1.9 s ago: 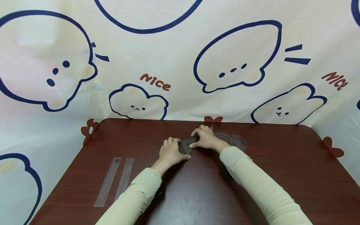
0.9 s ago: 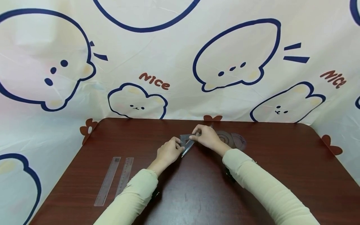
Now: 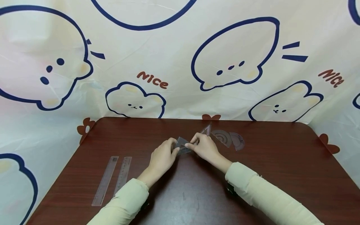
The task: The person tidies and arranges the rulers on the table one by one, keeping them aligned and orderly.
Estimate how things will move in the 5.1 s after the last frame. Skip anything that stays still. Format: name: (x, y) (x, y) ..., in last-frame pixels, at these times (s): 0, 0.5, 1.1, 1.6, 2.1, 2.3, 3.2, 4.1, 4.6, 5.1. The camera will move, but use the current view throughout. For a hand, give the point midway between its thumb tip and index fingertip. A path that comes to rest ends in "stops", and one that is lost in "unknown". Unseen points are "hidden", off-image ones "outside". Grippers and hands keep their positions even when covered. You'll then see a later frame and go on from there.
gray-blue set square: (182, 146) (183, 151) (182, 158) (176, 170) (166, 180) (164, 182) (152, 196) (152, 199) stops
left hand: (175, 146) (176, 150) (174, 159) (168, 168) (158, 177) (155, 180) (141, 195) (138, 197) stops
right hand: (185, 144) (187, 151) (185, 160) (180, 169) (172, 178) (169, 182) (154, 196) (154, 201) stops

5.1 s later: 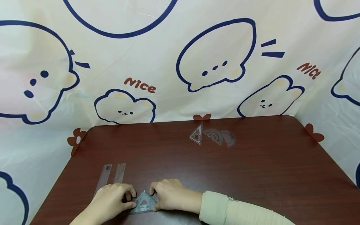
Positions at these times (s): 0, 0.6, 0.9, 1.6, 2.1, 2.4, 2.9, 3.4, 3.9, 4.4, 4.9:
left hand: (132, 204) (138, 196) (143, 189) (154, 183) (160, 176) (164, 167) (175, 156) (184, 146) (189, 139) stops
right hand: (148, 205) (149, 199) (154, 192) (168, 178) (178, 170) (183, 165) (192, 152) (196, 141) (200, 133) (203, 127) (198, 125)

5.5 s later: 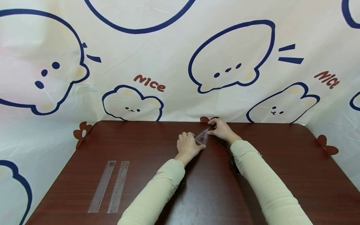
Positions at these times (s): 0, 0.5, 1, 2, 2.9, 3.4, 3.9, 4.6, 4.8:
clear purple set square: (202, 137) (203, 138) (203, 138) (205, 137) (205, 137) (204, 141) (201, 149) (198, 161) (197, 165)
left hand: (196, 142) (196, 142) (196, 142) (198, 142) (195, 139) (193, 143) (190, 150) (186, 162) (184, 166)
right hand: (204, 128) (203, 128) (204, 128) (206, 128) (213, 134) (212, 141) (210, 149) (208, 162) (206, 167)

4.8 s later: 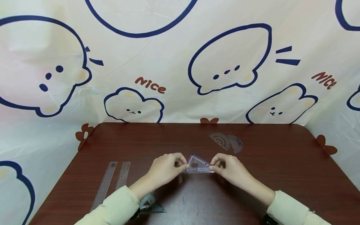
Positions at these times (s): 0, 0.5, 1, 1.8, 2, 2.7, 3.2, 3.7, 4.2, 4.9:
clear purple set square: (197, 165) (195, 176) (193, 186) (191, 196) (190, 199) (189, 201) stops
left hand: (185, 166) (183, 177) (181, 188) (180, 198) (179, 200) (177, 202) (176, 203) (175, 203) (178, 194) (189, 176)
right hand: (206, 167) (205, 178) (203, 187) (201, 199) (200, 202) (199, 203) (199, 204) (199, 204) (198, 200) (207, 174)

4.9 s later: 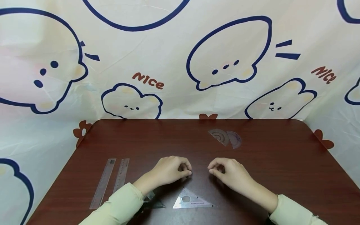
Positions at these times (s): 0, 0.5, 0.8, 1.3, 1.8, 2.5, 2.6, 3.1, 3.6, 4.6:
left hand: (188, 173) (196, 165) (200, 160) (200, 150) (200, 146) (201, 141) (200, 142) (202, 138) (206, 137) (205, 140)
right hand: (206, 170) (215, 156) (219, 150) (222, 141) (219, 133) (215, 136) (215, 136) (220, 136) stops

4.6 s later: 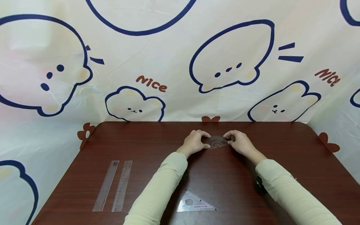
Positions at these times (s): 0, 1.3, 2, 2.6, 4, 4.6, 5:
gray translucent protractor: (217, 142) (217, 143) (215, 141) (216, 141) (224, 145) (228, 153) (230, 158)
left hand: (207, 142) (208, 143) (207, 142) (207, 143) (212, 144) (215, 152) (218, 157)
right hand: (223, 139) (224, 142) (222, 136) (223, 136) (232, 147) (235, 154) (237, 158)

